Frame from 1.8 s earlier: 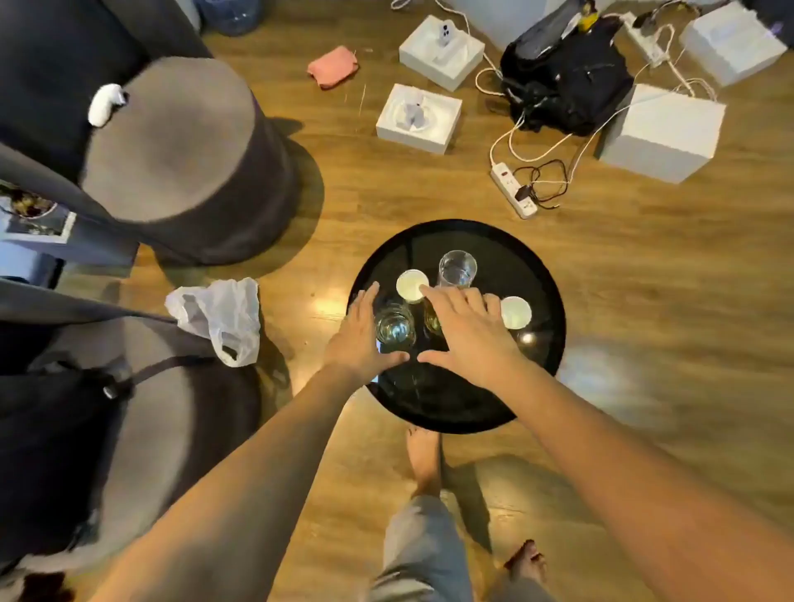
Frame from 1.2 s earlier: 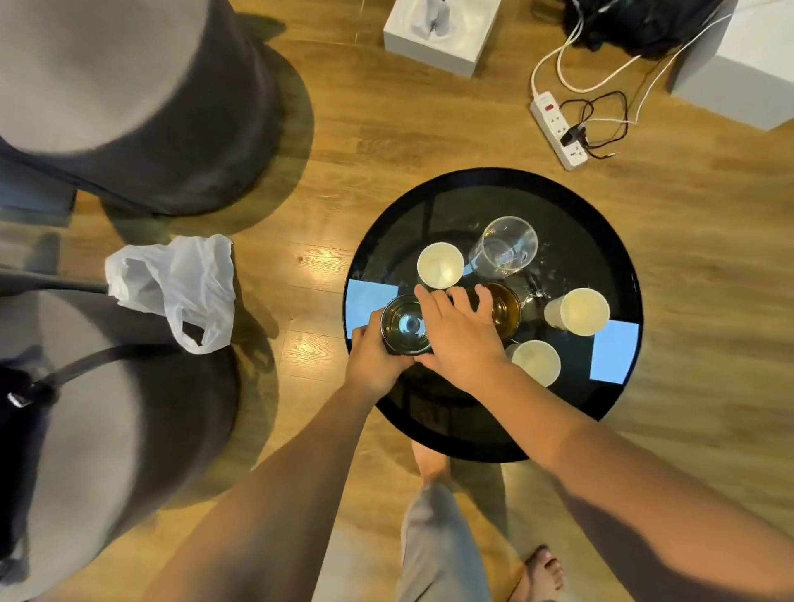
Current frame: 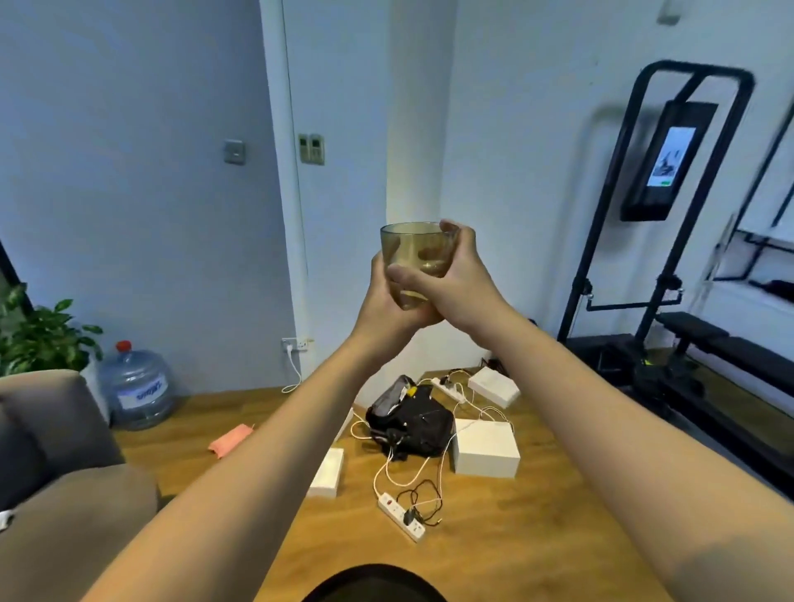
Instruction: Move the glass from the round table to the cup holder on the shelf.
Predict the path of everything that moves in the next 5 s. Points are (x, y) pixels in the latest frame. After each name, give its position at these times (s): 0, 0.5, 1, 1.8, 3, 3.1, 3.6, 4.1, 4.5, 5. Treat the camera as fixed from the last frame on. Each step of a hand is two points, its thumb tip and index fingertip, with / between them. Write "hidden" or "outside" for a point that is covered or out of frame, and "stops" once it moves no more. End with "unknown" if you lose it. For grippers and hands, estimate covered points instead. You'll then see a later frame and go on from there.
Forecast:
smoky tinted glass: (417, 261) (473, 254) (696, 287) hidden hidden hidden hidden hidden outside outside
left hand: (440, 308)/(409, 253) (490, 285)/(463, 240) (706, 337)/(661, 265) unknown
right hand: (392, 269)/(439, 221) (447, 251)/(498, 205) (664, 288)/(730, 235) unknown

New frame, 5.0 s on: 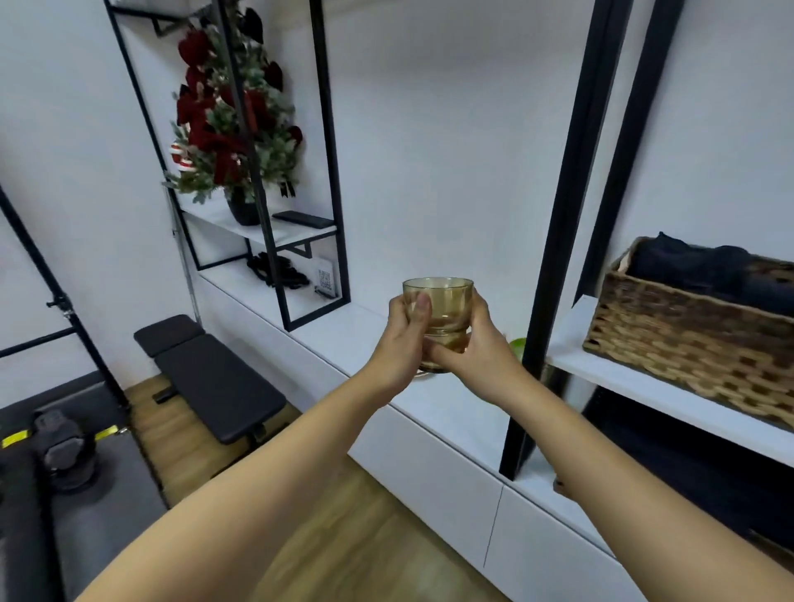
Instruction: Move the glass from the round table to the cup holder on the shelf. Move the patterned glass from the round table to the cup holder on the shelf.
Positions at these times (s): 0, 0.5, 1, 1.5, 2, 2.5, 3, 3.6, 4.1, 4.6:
smoky tinted glass: (438, 318) (389, 255) (383, 266) (385, 269) (387, 296) (390, 322) stops
left hand: (423, 291)/(427, 300) (388, 232)/(381, 248) (373, 263)/(367, 242) (385, 286)/(385, 262) (390, 311)/(387, 298) (391, 333)/(395, 321) (393, 344)/(398, 333) (384, 296)/(390, 295) (395, 197)/(395, 175) (359, 204)/(356, 184)
right hand: (416, 343)/(448, 290) (385, 282)/(398, 266) (381, 279)/(398, 269) (379, 268)/(392, 256) (380, 298)/(390, 288) (382, 322)/(396, 314) (387, 332)/(402, 324) (389, 274)/(400, 273) (391, 195)/(404, 180) (371, 205)/(376, 192)

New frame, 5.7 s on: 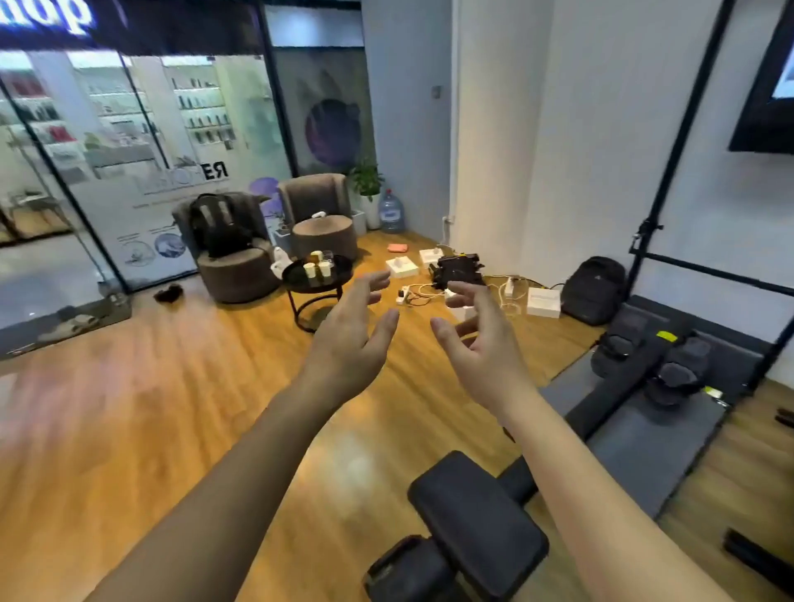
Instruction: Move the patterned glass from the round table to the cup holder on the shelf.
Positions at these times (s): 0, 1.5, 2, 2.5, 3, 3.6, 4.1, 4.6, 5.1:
clear glass with cartoon face pattern: hidden (329, 258) (329, 258) (329, 258) (329, 258) (329, 258) (332, 254) (341, 189) (339, 129)
left hand: (396, 309)/(390, 271) (230, 203)/(224, 186) (258, 204)/(256, 192) (288, 208)/(286, 201) (305, 221)/(303, 216) (322, 247)/(327, 240) (328, 251)/(332, 246) (335, 192)/(339, 183) (340, 136)/(336, 123)
right hand: (435, 314)/(448, 280) (244, 195)/(251, 187) (270, 193)/(279, 187) (298, 196)/(304, 193) (311, 212)/(318, 209) (327, 247)/(334, 244) (325, 252)/(334, 250) (336, 185)/(342, 187) (333, 127)/(345, 124)

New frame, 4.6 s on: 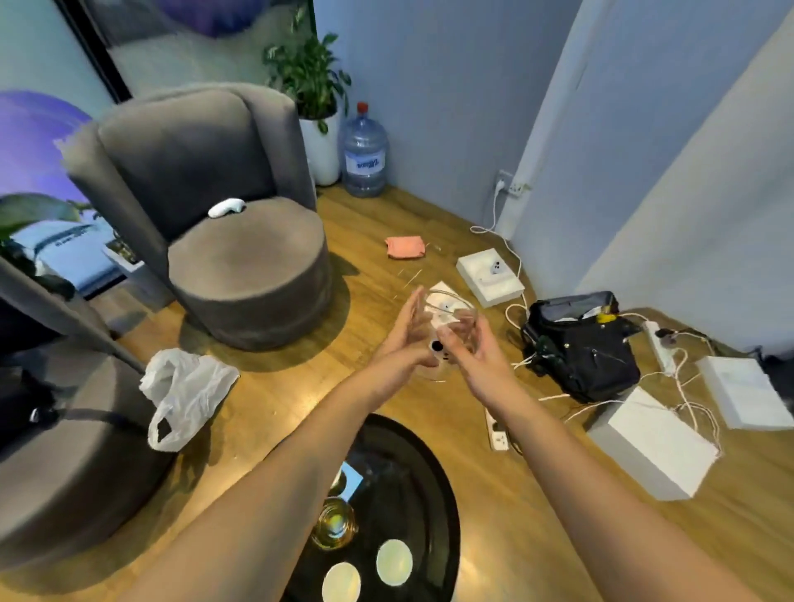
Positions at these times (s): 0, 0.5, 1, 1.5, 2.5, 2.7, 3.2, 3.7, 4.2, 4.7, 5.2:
clear glass with cartoon face pattern: (444, 325) outside outside hidden hidden hidden hidden hidden hidden hidden hidden
left hand: (435, 360)/(428, 289) outside outside unknown
right hand: (437, 331)/(449, 315) outside outside unknown

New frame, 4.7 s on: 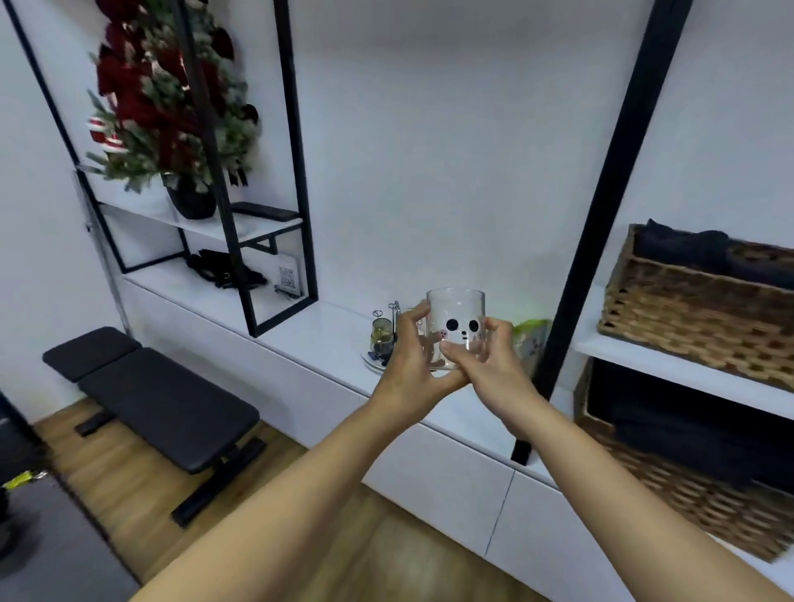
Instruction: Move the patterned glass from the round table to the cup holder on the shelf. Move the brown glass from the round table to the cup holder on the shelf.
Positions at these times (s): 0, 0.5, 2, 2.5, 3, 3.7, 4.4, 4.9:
clear glass with cartoon face pattern: (455, 325) (423, 271) (403, 323) (402, 332) (403, 336) (403, 336) hidden hidden
left hand: (474, 369)/(434, 311) (422, 289)/(413, 251) (403, 331)/(400, 314) (398, 339)/(396, 321) (402, 311)/(396, 306) (397, 183)/(391, 149) (232, 267)/(215, 253) unknown
right hand: (442, 344)/(471, 323) (432, 245)/(419, 269) (408, 316)/(409, 326) (406, 328)/(409, 335) (405, 301)/(411, 307) (401, 171)/(402, 159) (222, 238)/(214, 229) unknown

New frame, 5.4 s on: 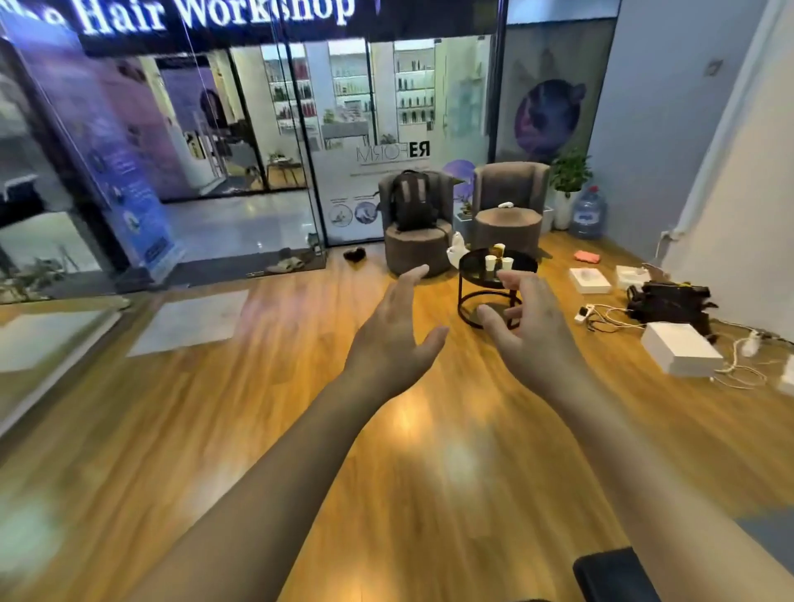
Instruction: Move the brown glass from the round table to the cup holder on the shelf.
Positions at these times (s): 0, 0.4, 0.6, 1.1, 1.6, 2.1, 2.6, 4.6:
brown amber glass: (496, 253) (496, 253) (496, 253) (496, 253) (496, 253) (496, 253) (496, 253) (543, 110)
left hand: (446, 324)/(426, 265) (467, 230)/(458, 196) (463, 211)/(455, 183) (457, 185)/(454, 166) (478, 184)/(475, 171) (489, 192)/(487, 184) (488, 222)/(488, 217) (542, 126)/(540, 112)
right hand: (478, 304)/(499, 269) (479, 213)/(491, 197) (475, 196)/(484, 183) (467, 182)/(476, 174) (488, 181)/(495, 176) (498, 189)/(505, 187) (497, 215)/(506, 213) (531, 108)/(550, 99)

